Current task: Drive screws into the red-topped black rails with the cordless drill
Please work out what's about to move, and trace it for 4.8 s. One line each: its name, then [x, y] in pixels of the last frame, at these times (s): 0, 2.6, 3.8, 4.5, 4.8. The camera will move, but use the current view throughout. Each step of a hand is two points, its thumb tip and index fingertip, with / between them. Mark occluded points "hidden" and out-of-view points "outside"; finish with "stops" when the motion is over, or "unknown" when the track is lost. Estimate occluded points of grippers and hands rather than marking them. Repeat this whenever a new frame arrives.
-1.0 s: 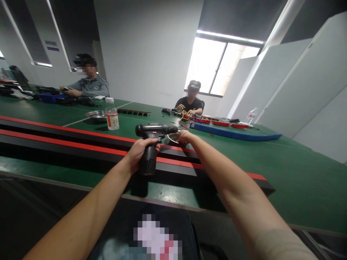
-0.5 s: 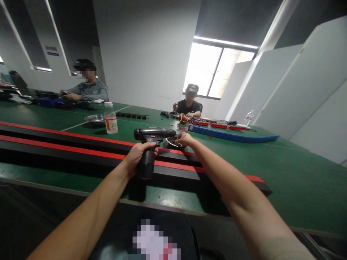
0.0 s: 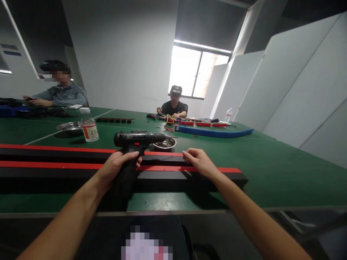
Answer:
black cordless drill: [132, 152] [127, 130] [164, 125] [111, 146] [100, 156]
red-topped black rail: [95, 176] [95, 176] [95, 176] [103, 176] [104, 178]
small dark screw: [183, 152] [165, 169] [166, 171] hidden hidden
left hand: [140, 153]/[141, 158] [143, 138]/[134, 128] [158, 136]/[157, 123] [116, 162]/[128, 141] [115, 153]/[108, 158]
right hand: [182, 152]/[184, 160] [188, 158]/[188, 164] [198, 160]/[197, 164] [228, 161]/[227, 165] [228, 161]/[226, 165]

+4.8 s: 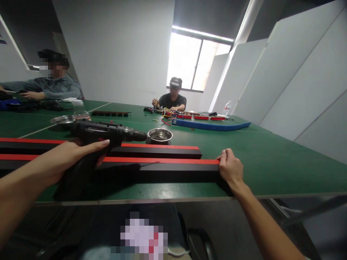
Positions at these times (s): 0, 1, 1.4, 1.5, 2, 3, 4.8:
black cordless drill: [93, 148] [128, 145] [126, 144] [127, 143] [127, 144] [130, 147] [134, 154]
red-topped black rail: [100, 170] [91, 169] stops
small dark screw: hidden hidden hidden hidden hidden [185, 147] [192, 148]
left hand: [109, 145]/[102, 150] [134, 139]/[137, 144] [133, 139]/[136, 147] [132, 139]/[136, 147] [131, 138]/[136, 146] [133, 146]/[137, 151] [137, 155]/[138, 160]
right hand: [223, 153]/[221, 156] [181, 128]/[183, 132] [157, 134]/[162, 134] unknown

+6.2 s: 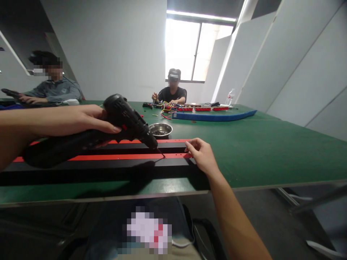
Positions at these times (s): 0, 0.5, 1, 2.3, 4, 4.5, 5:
black cordless drill: [107, 129] [157, 109] [159, 109] hidden [122, 138] [124, 138] [130, 142]
left hand: [117, 128]/[118, 123] [155, 127]/[152, 104] [162, 126]/[153, 101] unknown
right hand: [185, 142]/[187, 147] [185, 142]/[187, 147] [185, 143]/[186, 147] [197, 143]/[197, 147] [159, 136]/[158, 133] [159, 133]/[159, 133] [186, 142]/[186, 145]

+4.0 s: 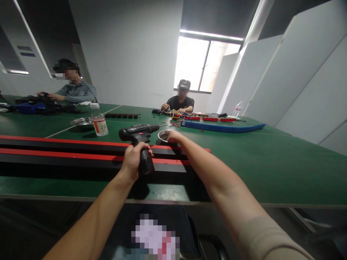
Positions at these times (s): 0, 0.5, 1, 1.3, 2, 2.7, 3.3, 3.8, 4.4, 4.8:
black cordless drill: [139, 142] [141, 142] [146, 146] [151, 148] [155, 152] [155, 153] [154, 153] [155, 144] [218, 126] [208, 122]
small dark screw: hidden hidden [198, 151] [206, 158] [207, 156] [205, 157] [205, 157] [203, 164] [209, 166] [206, 165]
left hand: [150, 144]/[148, 148] [150, 145]/[149, 148] [154, 153]/[154, 155] [157, 157]/[155, 160] [156, 163]/[155, 163] [156, 165]/[155, 162] [155, 164]/[154, 161] [156, 153]/[157, 143] [206, 136]/[202, 120] [202, 129]/[195, 117]
right hand: [168, 142]/[167, 140] [169, 139]/[169, 139] [198, 150]/[197, 153] [207, 157]/[203, 161] [208, 154]/[205, 161] [207, 154]/[203, 162] [207, 155]/[205, 163] [205, 156]/[203, 163] stops

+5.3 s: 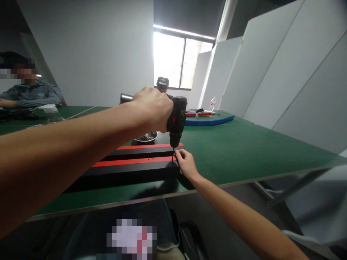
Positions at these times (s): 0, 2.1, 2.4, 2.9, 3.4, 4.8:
black cordless drill: [173, 118] [126, 140] [106, 146] [100, 145] [100, 147] [104, 150]
left hand: [166, 126]/[162, 115] [132, 147]/[133, 146] [114, 147]/[114, 151] [104, 145]/[105, 148] [105, 147]/[107, 148] [108, 154]/[110, 151]
right hand: [176, 150]/[174, 158] [177, 149]/[178, 152] [167, 134]/[169, 135] [144, 138]/[145, 136] unknown

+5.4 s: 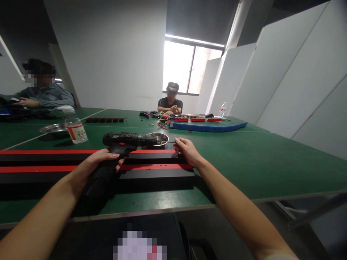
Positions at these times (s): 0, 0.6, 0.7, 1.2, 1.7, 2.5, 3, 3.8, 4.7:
black cordless drill: [117, 153] [117, 154] [117, 153] [117, 153] [117, 153] [116, 153] [116, 153] [153, 142] [167, 129]
small dark screw: [174, 142] [174, 143] [174, 143] [173, 144] [173, 144] [173, 144] [172, 144] [193, 149] [198, 151]
left hand: [121, 158]/[122, 156] [122, 158]/[122, 157] [122, 158]/[122, 157] [122, 157]/[121, 158] [122, 157]/[122, 157] [123, 156]/[123, 157] [123, 157]/[123, 157] [161, 145]/[156, 147] [175, 134]/[171, 133]
right hand: [174, 138]/[177, 146] [173, 139]/[176, 148] [173, 140]/[176, 148] [172, 140]/[174, 149] [172, 141]/[174, 148] [171, 141]/[174, 149] [172, 141]/[174, 149] [191, 138]/[190, 140] [190, 141]/[191, 141]

